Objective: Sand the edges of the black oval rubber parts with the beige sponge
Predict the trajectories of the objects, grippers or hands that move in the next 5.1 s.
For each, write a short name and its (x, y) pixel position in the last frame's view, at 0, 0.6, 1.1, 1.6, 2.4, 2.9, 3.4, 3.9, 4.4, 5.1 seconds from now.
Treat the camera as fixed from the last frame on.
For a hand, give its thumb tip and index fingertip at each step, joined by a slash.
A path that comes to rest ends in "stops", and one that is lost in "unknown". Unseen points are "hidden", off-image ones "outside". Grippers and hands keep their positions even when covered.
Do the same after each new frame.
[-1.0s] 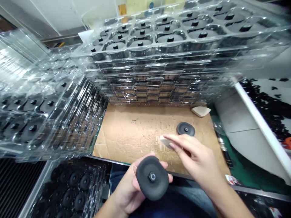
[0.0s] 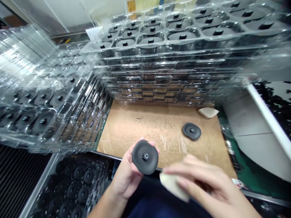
black oval rubber part: (145, 157) (153, 151) (158, 166) (156, 167) (154, 169) (143, 157) (144, 155) (151, 168) (145, 172) (137, 176)
beige triangular sponge: (174, 185) (143, 161) (174, 169) (169, 165) (162, 159) (162, 161) (141, 169) (164, 162) (162, 152) (161, 145)
left hand: (142, 168)/(144, 141) (152, 160)/(152, 143) (154, 176)/(157, 148) unknown
right hand: (172, 175)/(159, 170) (163, 170)/(147, 155) (181, 172)/(162, 162) (168, 165)/(151, 163) (169, 159)/(150, 159) (165, 155)/(159, 152) (151, 169)/(138, 161) (173, 172)/(155, 161) (158, 162)/(141, 161) (168, 157)/(160, 156)

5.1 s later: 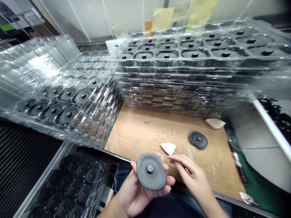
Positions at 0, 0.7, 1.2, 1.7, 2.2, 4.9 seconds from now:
black oval rubber part: (151, 171) outside outside outside (142, 173) (80, 81)
left hand: (136, 160)/(158, 158) outside/(132, 194) unknown
right hand: (177, 161)/(168, 159) outside outside outside (159, 142)/(154, 140) (255, 165)/(249, 131)

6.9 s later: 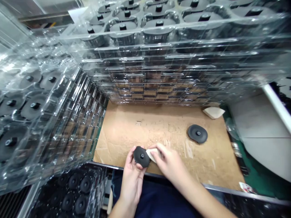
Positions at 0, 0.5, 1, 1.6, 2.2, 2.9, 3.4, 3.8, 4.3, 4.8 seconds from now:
black oval rubber part: (141, 157) (142, 157) (141, 158) (141, 160) (159, 181) (169, 184) (178, 198) (187, 214) (158, 178) (161, 175)
beige triangular sponge: (153, 154) (154, 154) (144, 157) (143, 155) (160, 180) (165, 209) outside outside (176, 165) (188, 167)
left hand: (140, 161)/(134, 149) (141, 162)/(135, 149) (141, 162)/(135, 149) (141, 165)/(135, 148) (161, 181)/(158, 158) (180, 208)/(171, 174) unknown
right hand: (151, 158)/(147, 159) (151, 158)/(147, 160) (148, 152)/(142, 152) (152, 154)/(145, 152) (184, 190)/(168, 178) outside/(171, 213) outside outside (178, 166)/(172, 161) (190, 176)/(179, 160)

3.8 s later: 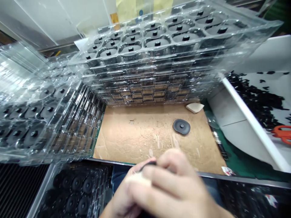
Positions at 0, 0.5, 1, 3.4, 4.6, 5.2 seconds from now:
black oval rubber part: (149, 168) (137, 155) (140, 153) hidden (141, 167) (138, 172)
beige triangular sponge: (139, 180) (161, 154) (157, 144) hidden (154, 163) (163, 169)
left hand: (147, 194)/(151, 155) (127, 157)/(133, 143) (132, 156)/(137, 143) unknown
right hand: (151, 178)/(134, 179) (162, 153)/(158, 151) (158, 149)/(152, 139) (142, 159)/(130, 160) (163, 171)/(145, 164) (166, 165)/(159, 159)

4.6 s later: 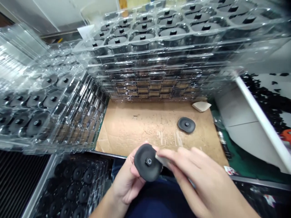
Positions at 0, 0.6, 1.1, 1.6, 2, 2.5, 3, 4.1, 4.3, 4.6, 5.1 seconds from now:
black oval rubber part: (148, 162) (146, 167) (152, 172) (153, 168) (155, 169) outside outside (141, 143) (142, 145) (143, 146) (152, 161)
beige triangular sponge: (163, 160) (167, 165) (154, 163) (190, 188) (152, 199) outside hidden (159, 158) (163, 151) (140, 158) (144, 145)
left hand: (140, 167)/(147, 145) (139, 170)/(147, 146) (148, 173)/(151, 156) (150, 178)/(147, 148) (154, 186)/(151, 158) outside/(147, 185) outside/(146, 185) (133, 143)/(139, 136) (135, 144)/(140, 136) (142, 151)/(143, 138) (148, 166)/(152, 144)
right hand: (173, 168)/(153, 159) (170, 162)/(163, 156) (162, 162)/(146, 162) (191, 180)/(179, 171) (169, 209)/(150, 192) outside outside/(117, 217) (160, 158)/(155, 150) (164, 149)/(158, 142) (147, 155)/(135, 149) (158, 161)/(145, 150)

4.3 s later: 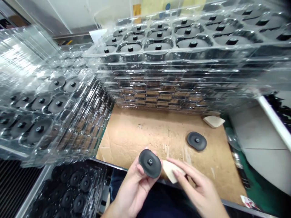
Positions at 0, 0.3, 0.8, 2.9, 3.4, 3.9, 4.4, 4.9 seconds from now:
black oval rubber part: (150, 163) (151, 166) (165, 195) (166, 204) (159, 184) (160, 175) (152, 182) (150, 188)
beige triangular sponge: (172, 171) (150, 187) (156, 172) (164, 187) (169, 182) (202, 183) (163, 203) (155, 152)
left hand: (142, 162)/(147, 151) (151, 175)/(151, 156) (163, 204)/(163, 168) (168, 199)/(176, 182) (166, 201)/(160, 165) (165, 192)/(155, 154) (150, 194)/(152, 161) (147, 189)/(153, 164)
right hand: (173, 170)/(167, 160) (158, 183)/(144, 173) (173, 196)/(158, 180) (177, 206)/(156, 193) (177, 198)/(162, 181) (196, 191)/(187, 168) (170, 199)/(155, 194) (161, 151)/(155, 145)

